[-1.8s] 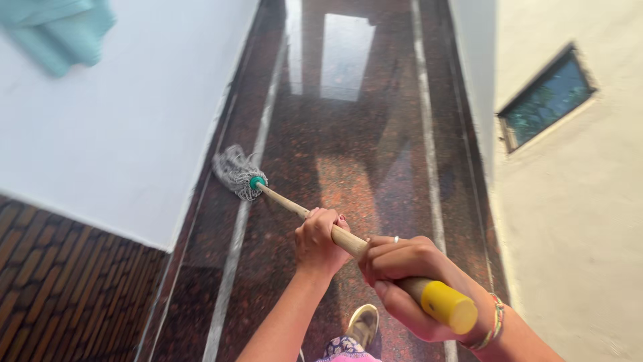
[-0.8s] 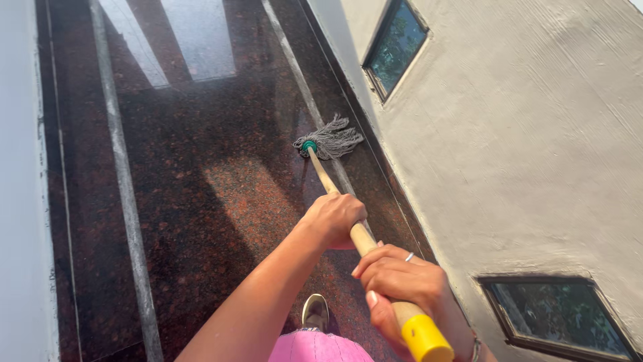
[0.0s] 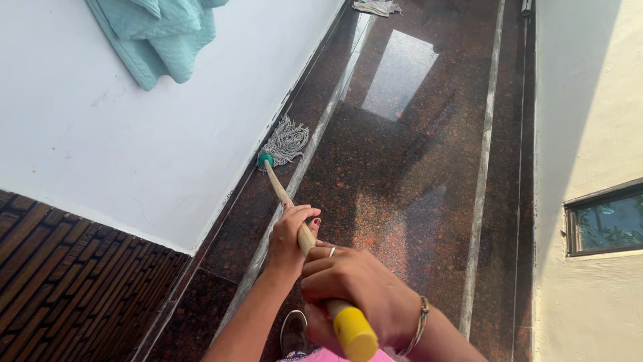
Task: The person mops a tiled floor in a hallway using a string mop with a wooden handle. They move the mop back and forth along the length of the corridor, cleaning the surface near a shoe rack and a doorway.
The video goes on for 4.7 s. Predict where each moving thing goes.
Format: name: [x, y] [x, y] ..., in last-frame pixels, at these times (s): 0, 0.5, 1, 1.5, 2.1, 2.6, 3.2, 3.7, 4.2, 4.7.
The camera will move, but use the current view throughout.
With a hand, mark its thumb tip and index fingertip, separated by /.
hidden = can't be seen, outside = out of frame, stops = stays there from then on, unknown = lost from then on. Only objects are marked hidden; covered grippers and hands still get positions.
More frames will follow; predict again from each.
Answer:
string mop with wooden handle: [284, 198] [434, 195] [552, 254] [429, 195] [307, 133] [402, 130] [536, 192] [432, 138] [314, 97] [373, 100]
left hand: [320, 218]/[319, 211] [460, 233]/[465, 227] [563, 322]/[566, 315] [452, 251]/[452, 242] [343, 167]/[330, 176] [431, 169]/[417, 175] [516, 249]/[516, 243] [422, 192]/[417, 187] [322, 137]/[312, 139] [376, 139]/[382, 130]
right hand: [324, 316]/[339, 310] [537, 311]/[544, 320] outside [559, 282]/[546, 301] [354, 177]/[361, 187] [470, 178]/[476, 178] [556, 242]/[548, 251] [445, 187]/[445, 192] [317, 142]/[329, 145] [396, 161]/[410, 155]

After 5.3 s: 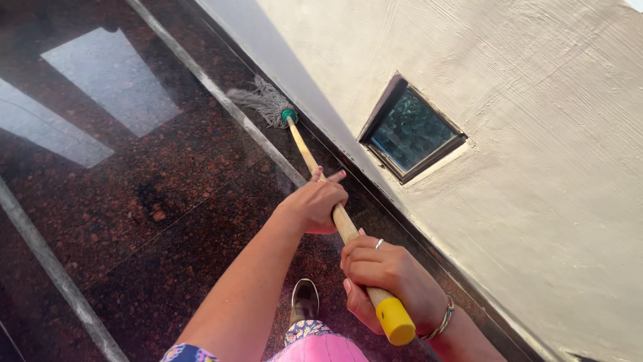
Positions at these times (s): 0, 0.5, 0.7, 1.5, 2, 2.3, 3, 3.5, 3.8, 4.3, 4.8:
string mop with wooden handle: [311, 165] [260, 187] [176, 215] [29, 269] [249, 147] [312, 151] [66, 274] outside [114, 259] [330, 178] [224, 221]
left hand: [340, 218]/[334, 207] [301, 235]/[293, 230] [238, 255]/[227, 252] [141, 279]/[125, 264] [315, 195]/[306, 186] [352, 208]/[342, 200] [160, 291]/[144, 299] [114, 339]/[96, 319] [204, 271]/[192, 246] [375, 221]/[366, 216] [277, 257]/[267, 256]
right hand: [347, 287]/[355, 287] [332, 279]/[338, 289] [250, 289]/[261, 297] [148, 347]/[140, 331] [310, 229]/[316, 230] [350, 234]/[362, 240] [126, 360]/[145, 346] outside outside/[220, 346] [370, 274]/[385, 277] [262, 332]/[276, 324]

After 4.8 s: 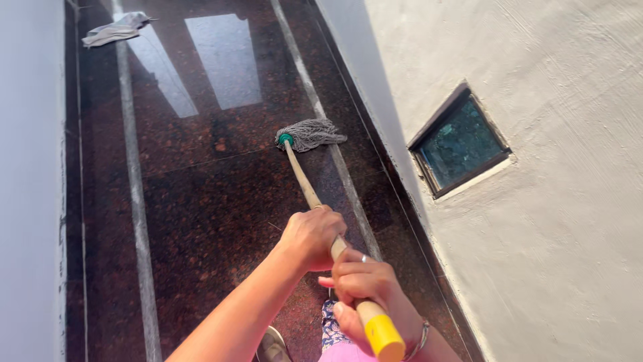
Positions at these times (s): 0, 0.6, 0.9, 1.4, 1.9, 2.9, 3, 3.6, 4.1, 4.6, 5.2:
string mop with wooden handle: [311, 198] [65, 343] [148, 308] [377, 258] [373, 294] outside outside outside outside outside outside
left hand: [343, 248]/[332, 244] [147, 336]/[141, 338] [218, 311]/[216, 295] [408, 298]/[401, 284] [393, 324]/[387, 314] outside outside outside outside outside outside
right hand: [338, 312]/[352, 309] outside outside outside outside outside outside outside outside outside outside

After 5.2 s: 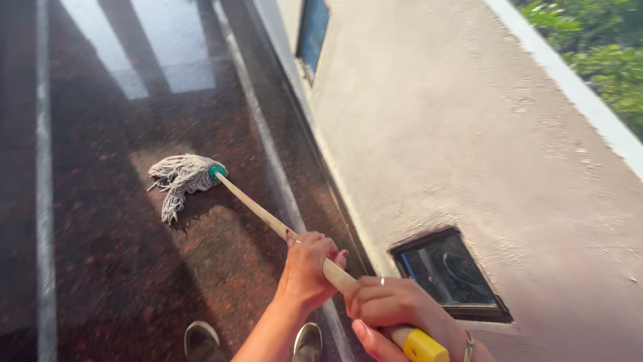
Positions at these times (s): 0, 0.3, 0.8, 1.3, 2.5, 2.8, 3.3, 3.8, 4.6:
string mop with wooden handle: [279, 227] [384, 237] [240, 278] outside [362, 338] outside outside outside outside
left hand: [345, 254]/[331, 258] [423, 284]/[404, 281] [302, 318]/[288, 307] outside outside/[391, 361] outside outside outside outside
right hand: [353, 321]/[368, 324] [449, 334]/[442, 339] [335, 351]/outside outside outside outside outside outside outside

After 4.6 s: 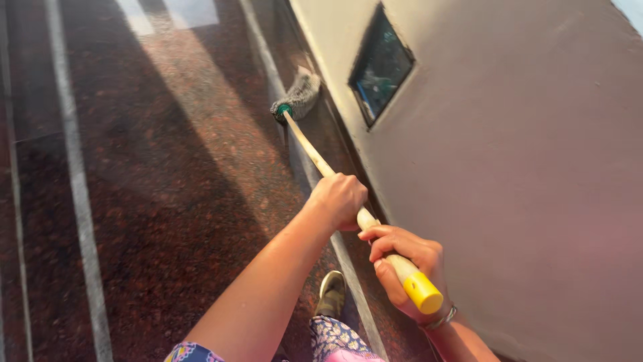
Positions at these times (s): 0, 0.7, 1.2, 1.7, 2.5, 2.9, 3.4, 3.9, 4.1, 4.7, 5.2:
string mop with wooden handle: [325, 169] [5, 289] [188, 274] [395, 264] [104, 353] outside outside [393, 326] [366, 334] outside outside
left hand: [351, 224]/[347, 213] [113, 270]/[100, 285] [255, 256]/[247, 268] [430, 293]/[413, 288] [186, 347]/[171, 344] [89, 361]/outside [260, 332]/[258, 329] [411, 352]/[401, 340] [391, 360]/[380, 345] outside outside
right hand: [379, 268]/[377, 261] [98, 352]/[90, 349] [286, 347]/[281, 344] outside outside outside outside outside outside outside outside

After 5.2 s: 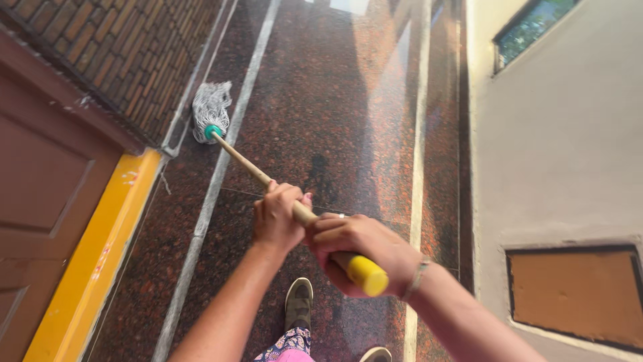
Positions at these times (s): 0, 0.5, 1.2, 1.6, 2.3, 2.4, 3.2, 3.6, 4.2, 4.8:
string mop with wooden handle: [264, 178] [418, 224] [473, 230] [335, 240] [179, 266] [216, 259] [494, 236] [428, 255] [167, 297] [307, 325]
left hand: [310, 194]/[299, 205] [443, 257]/[429, 260] [466, 284]/[458, 269] [352, 288]/[347, 273] [223, 279]/[215, 288] [260, 267]/[252, 275] [505, 293]/[500, 279] [451, 317]/[445, 298] [228, 301]/[217, 307] [355, 323]/[351, 314]
right hand: [330, 270]/[331, 266] [485, 351]/[490, 353] outside outside outside outside outside outside outside outside

